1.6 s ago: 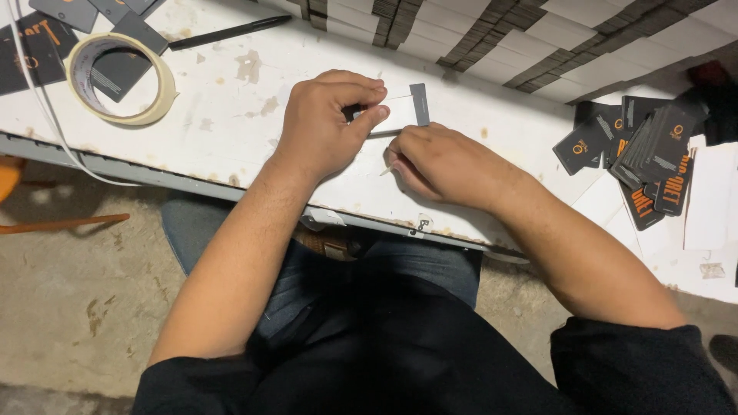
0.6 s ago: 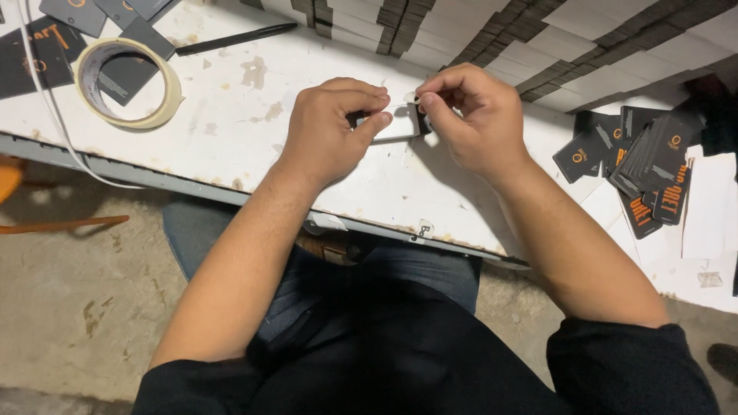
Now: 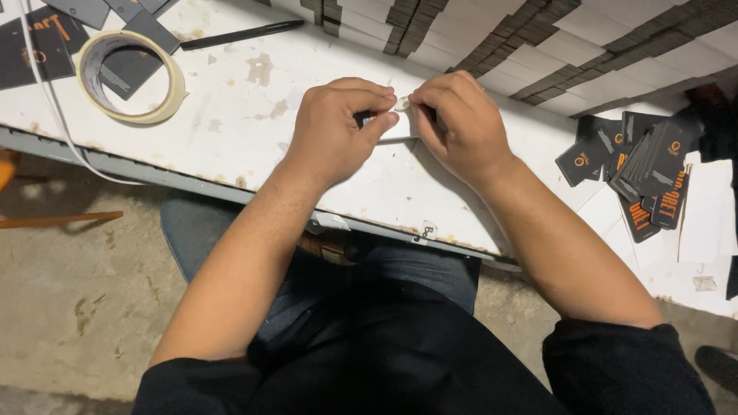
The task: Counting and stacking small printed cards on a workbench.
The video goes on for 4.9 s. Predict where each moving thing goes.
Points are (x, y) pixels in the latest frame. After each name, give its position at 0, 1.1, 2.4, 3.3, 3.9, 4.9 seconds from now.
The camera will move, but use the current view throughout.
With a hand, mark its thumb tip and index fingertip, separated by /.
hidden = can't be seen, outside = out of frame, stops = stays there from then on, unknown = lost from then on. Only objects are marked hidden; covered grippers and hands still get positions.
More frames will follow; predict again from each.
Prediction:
bundle of black cards with white paper band: (393, 122) (393, 124) (399, 122) (402, 117) (404, 121) (415, 99)
left hand: (395, 116)/(397, 108) (395, 118)/(396, 106) (395, 116)/(395, 108) (392, 113)/(394, 104) (395, 117)/(396, 109) (440, 134)/(428, 68)
right hand: (413, 102)/(415, 99) (411, 106)/(411, 111) (410, 137)/(397, 101) (388, 172)/(391, 92) (398, 144)/(413, 116) (420, 132)/(444, 55)

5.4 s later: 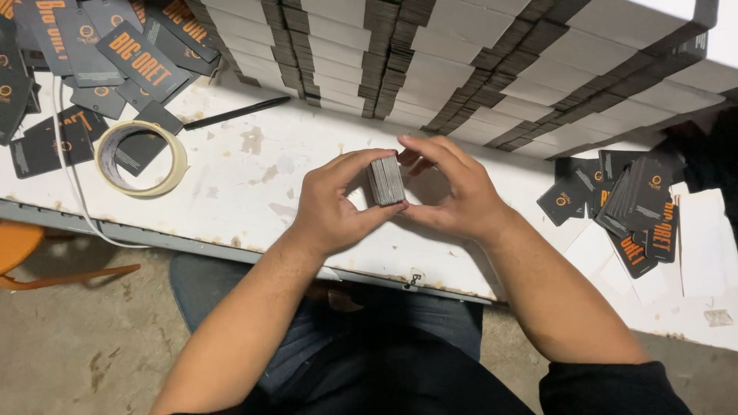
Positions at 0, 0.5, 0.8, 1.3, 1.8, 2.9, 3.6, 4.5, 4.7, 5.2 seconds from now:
bundle of black cards with white paper band: (386, 182) (398, 177) (408, 183) (402, 185) (398, 187) (403, 178) (396, 179) (395, 173) (397, 177) (397, 181)
left hand: (409, 203)/(394, 154) (413, 199)/(391, 155) (406, 199)/(401, 166) (406, 198)/(398, 169) (401, 197)/(392, 171) (402, 196)/(413, 165) (403, 205)/(385, 127) (403, 200)/(393, 167) stops
right hand: (392, 200)/(401, 139) (394, 188)/(398, 154) (404, 202)/(412, 149) (400, 197)/(410, 171) (395, 192)/(400, 168) (389, 199)/(421, 118) (394, 206)/(415, 138) (419, 180)/(417, 164) (415, 179)/(414, 163) (405, 192)/(410, 166)

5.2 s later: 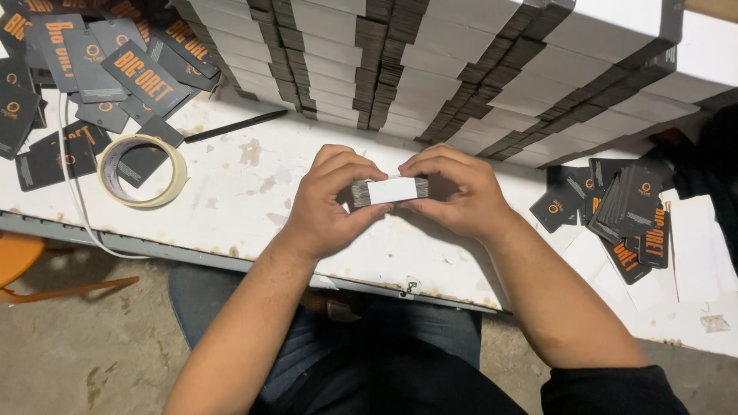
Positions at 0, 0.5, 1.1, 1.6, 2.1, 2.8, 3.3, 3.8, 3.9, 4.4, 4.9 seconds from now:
bundle of black cards with white paper band: (390, 190) (392, 189) (393, 181) (403, 186) (390, 187) (380, 204) (372, 194) (369, 193) (370, 192) (376, 192) (380, 198)
left hand: (396, 203)/(386, 179) (396, 199)/(390, 187) (384, 199)/(384, 173) (391, 203)/(389, 174) (397, 215)/(392, 158) (397, 230)/(392, 179) (392, 220)/(382, 172) (391, 217)/(379, 170) (392, 216)/(379, 169) (395, 215)/(382, 165) (400, 210)/(396, 181)
right hand: (398, 200)/(403, 175) (396, 206)/(396, 167) (404, 197)/(415, 149) (400, 207)/(410, 158) (402, 207)/(409, 163) (407, 209)/(405, 166) (399, 215)/(401, 171) (388, 221)/(392, 173) (388, 220)/(392, 173) (388, 221)/(392, 164) (389, 222)/(389, 150)

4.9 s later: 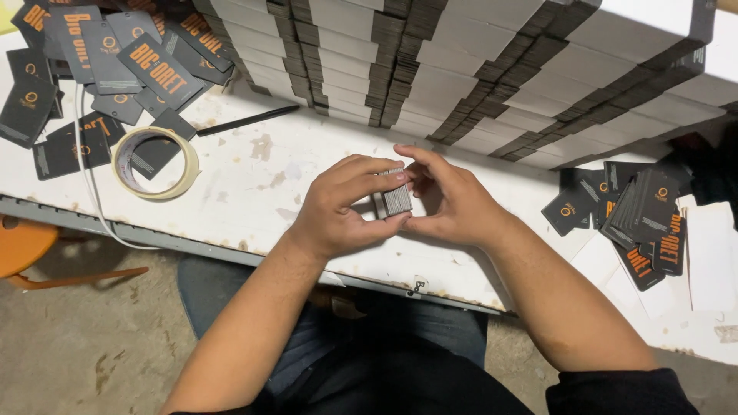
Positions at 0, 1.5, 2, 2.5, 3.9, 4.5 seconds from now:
bundle of black cards with white paper band: (392, 195) (393, 204) (408, 177) (401, 168) (408, 174) outside
left hand: (412, 208)/(409, 179) (424, 215)/(413, 176) (396, 200)/(385, 151) (391, 184)/(377, 145) (394, 214)/(375, 143) (389, 186)/(391, 156)
right hand: (400, 219)/(402, 146) (392, 232)/(396, 144) (407, 199)/(422, 131) (407, 203)/(420, 145) (439, 186)/(430, 168) outside

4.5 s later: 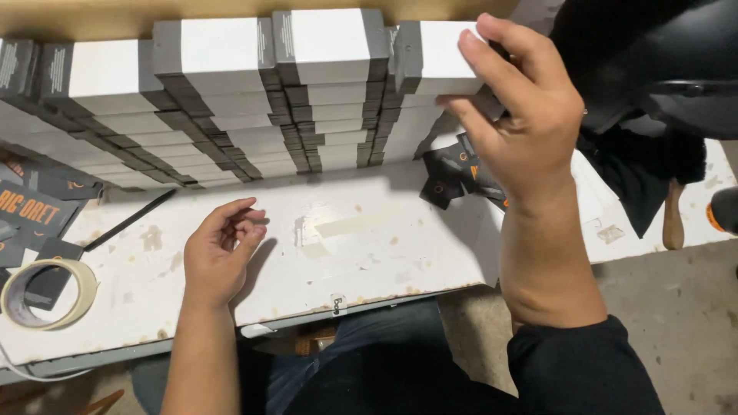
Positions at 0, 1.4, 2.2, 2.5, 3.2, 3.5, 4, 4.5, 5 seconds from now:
bundle of black cards with white paper band: (447, 55) (443, 36) (439, 46) (439, 46) (439, 46) hidden hidden hidden hidden
unbanded stack of black and orange cards: (498, 159) (498, 159) (498, 159) (499, 152) (497, 136) (400, 226) (337, 202) (333, 212) (304, 207)
left hand: (262, 228)/(254, 203) (421, 71)/(399, 8) (378, 203)/(384, 196) (373, 205)/(379, 199) (376, 214)/(383, 198) (392, 237)/(362, 158) (367, 222)/(338, 153) (353, 216)/(339, 188) (305, 185)/(297, 166)
right hand: (437, 91)/(468, 38) (451, 77)/outside (524, 183)/(546, 169) (480, 164)/(526, 133) (493, 163)/(507, 119) (394, 239)/(402, 167) (337, 246)/(346, 186) (332, 242)/(343, 202) (382, 269)/(388, 241)

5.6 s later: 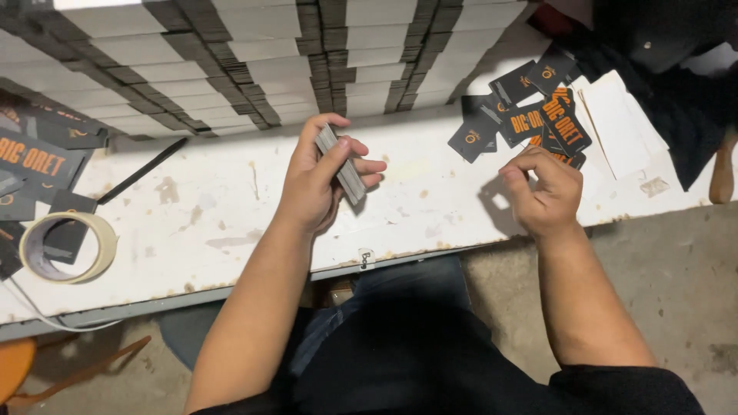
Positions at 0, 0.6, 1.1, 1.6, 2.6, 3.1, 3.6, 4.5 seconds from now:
unbanded stack of black and orange cards: (341, 165) (344, 181) (333, 198) (318, 190) (292, 187) (307, 185) (302, 190) (314, 192)
left hand: (343, 140)/(341, 122) (356, 162)/(336, 122) (344, 200)/(333, 161) (342, 192)/(304, 161) (319, 191)/(311, 174) (329, 185)/(298, 169) (303, 200)/(307, 166) (333, 211)/(318, 164)
right hand: (496, 167)/(499, 173) (332, 219)/(313, 124) (323, 240)/(295, 147) (330, 189)/(317, 162) (330, 207)/(309, 155) (344, 201)/(302, 148) (328, 182)/(310, 137) (320, 207)/(311, 144)

